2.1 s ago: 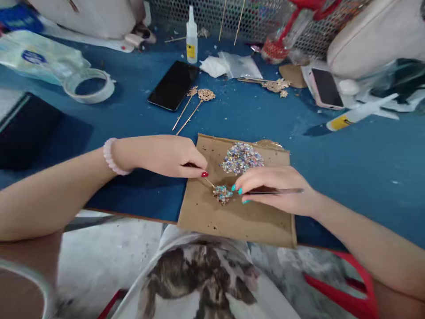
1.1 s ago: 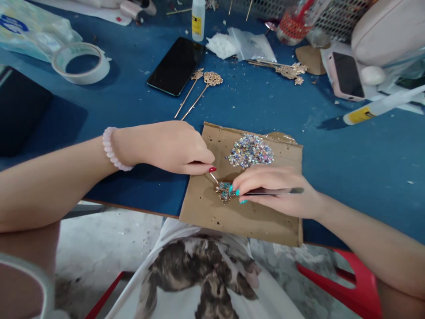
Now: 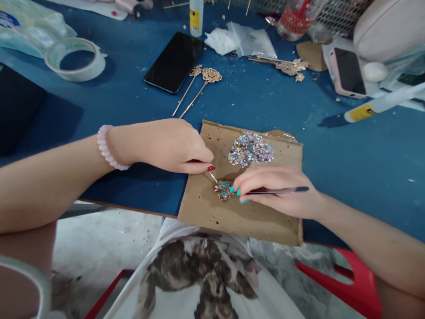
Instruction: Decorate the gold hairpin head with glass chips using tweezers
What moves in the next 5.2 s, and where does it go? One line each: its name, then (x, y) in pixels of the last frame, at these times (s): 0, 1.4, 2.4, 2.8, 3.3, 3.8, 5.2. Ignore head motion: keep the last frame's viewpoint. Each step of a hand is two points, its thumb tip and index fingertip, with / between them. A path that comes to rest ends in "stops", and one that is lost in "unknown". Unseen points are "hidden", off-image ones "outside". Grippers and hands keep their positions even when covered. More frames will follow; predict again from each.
metal tweezers: (269, 191) (267, 192) (267, 191) (269, 193) (268, 193) (279, 187) (294, 162)
right hand: (239, 197)/(239, 199) (239, 195)/(240, 199) (238, 194)/(240, 198) (239, 195)/(239, 200) (238, 196)/(240, 200) (246, 191)/(249, 195) (266, 165)/(267, 170)

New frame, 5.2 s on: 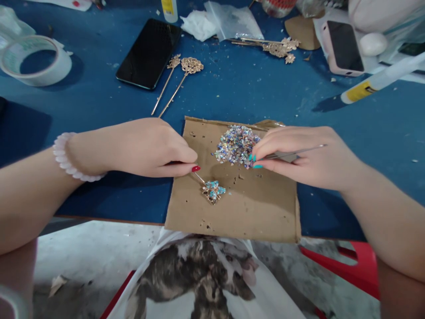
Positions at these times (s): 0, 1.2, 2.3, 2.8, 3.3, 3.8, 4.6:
metal tweezers: (286, 154) (285, 155) (292, 151) (308, 136) (321, 124) (312, 128) (309, 167)
right hand: (255, 160)/(257, 166) (254, 160)/(256, 166) (258, 157)/(258, 163) (262, 152)/(258, 147) (266, 141)/(269, 140) (264, 147)/(258, 145) (252, 169)/(252, 167)

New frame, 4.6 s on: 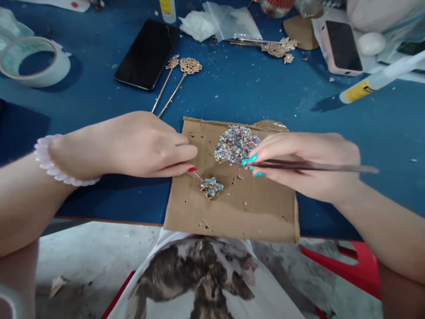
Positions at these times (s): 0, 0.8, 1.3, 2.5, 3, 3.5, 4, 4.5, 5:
metal tweezers: (307, 167) (234, 201) (234, 197) (235, 201) (235, 201) (235, 203) (236, 204) (236, 210) (237, 214)
gold hairpin decorated with glass chips: (209, 186) hidden hidden (201, 191) stops
left hand: (191, 164)/(168, 164) (223, 202)/(225, 198) (218, 187)/(217, 193) (214, 190)/(222, 201) (214, 190)/(220, 199) (215, 191)/(218, 202) (213, 190)/(218, 201) (215, 196)/(219, 211) (213, 200)/(217, 216)
right hand: (251, 170)/(251, 167) (245, 215)/(237, 213) (241, 211)/(239, 210) (244, 216)/(242, 214) (243, 216)/(243, 214) (243, 220)/(239, 215) (242, 217)/(242, 218) (246, 226)/(241, 225) (240, 231)/(236, 230)

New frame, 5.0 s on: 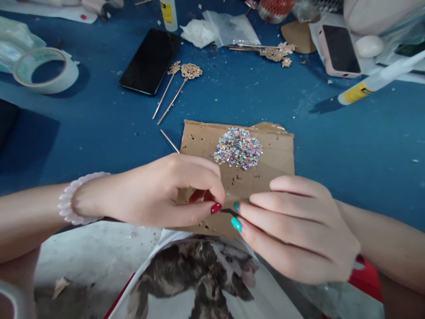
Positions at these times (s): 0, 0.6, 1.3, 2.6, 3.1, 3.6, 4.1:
metal tweezers: (235, 214) (235, 214) (236, 224) (231, 229) stops
left hand: (211, 200)/(215, 215) (213, 199)/(217, 214) (210, 207)/(216, 222) (208, 208)/(214, 221) (206, 203)/(213, 214) (209, 205)/(214, 216) (207, 202)/(214, 215)
right hand: (238, 231)/(234, 229) (242, 234)/(236, 230) (238, 247)/(245, 239) (244, 248)/(234, 239) (239, 246)/(232, 238) (239, 248)/(231, 237) (239, 253)/(233, 241)

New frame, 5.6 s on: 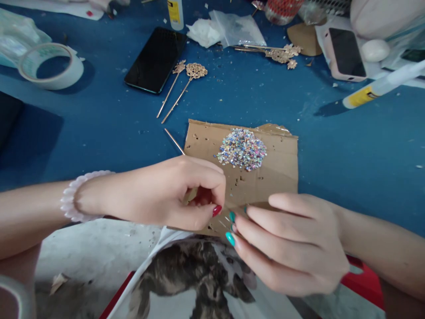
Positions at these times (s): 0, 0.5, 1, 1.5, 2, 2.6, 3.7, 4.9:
left hand: (203, 205)/(209, 217) (210, 208)/(215, 221) (209, 209)/(216, 222) (211, 207)/(220, 220) (209, 208)/(217, 220) (208, 209)/(216, 221) (212, 210)/(217, 221) (214, 209)/(217, 220)
right hand: (238, 254)/(241, 242) (236, 256)/(241, 241) (241, 257)/(242, 243) (240, 258)/(241, 242) (237, 256)/(246, 241) (236, 255)/(246, 243) (238, 257)/(249, 244) (243, 254)/(243, 242)

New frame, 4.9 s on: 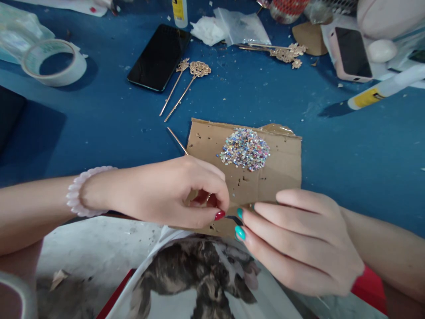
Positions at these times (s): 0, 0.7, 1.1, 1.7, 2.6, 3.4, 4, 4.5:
metal tweezers: (240, 223) (240, 220) (240, 220) (241, 218) (247, 234) stops
right hand: (246, 255)/(246, 243) (236, 253)/(238, 241) (243, 245)/(241, 235) (238, 226)/(241, 223) (236, 238)/(245, 227) stops

